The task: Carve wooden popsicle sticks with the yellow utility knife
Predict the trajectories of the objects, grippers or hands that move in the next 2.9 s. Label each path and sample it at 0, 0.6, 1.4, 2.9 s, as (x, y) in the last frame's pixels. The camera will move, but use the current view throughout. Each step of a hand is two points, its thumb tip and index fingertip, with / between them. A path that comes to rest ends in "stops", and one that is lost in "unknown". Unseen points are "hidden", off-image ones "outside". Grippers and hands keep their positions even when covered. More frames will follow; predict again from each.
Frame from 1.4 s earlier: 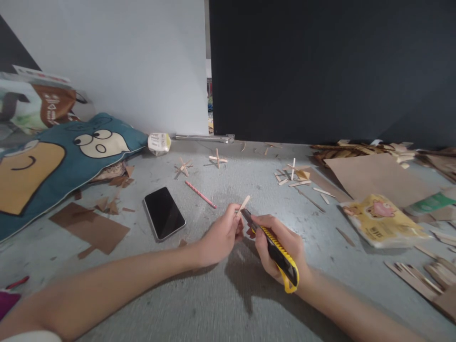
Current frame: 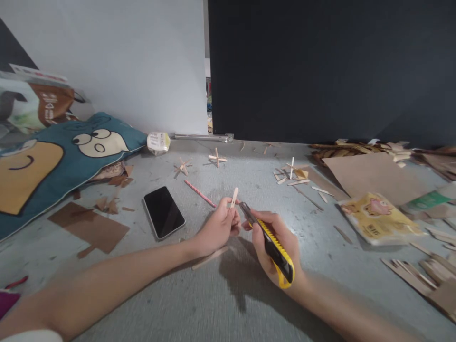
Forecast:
yellow and black utility knife: (271, 244) (271, 240) (281, 227) (268, 247)
short wooden popsicle stick: (234, 199) (238, 202) (243, 205) (239, 205)
left hand: (243, 205)/(241, 208) (244, 209)/(244, 213) (244, 208)/(241, 219) (241, 209)/(241, 219)
right hand: (253, 225)/(250, 219) (254, 222)/(250, 218) (264, 211)/(257, 214) (246, 226)/(249, 228)

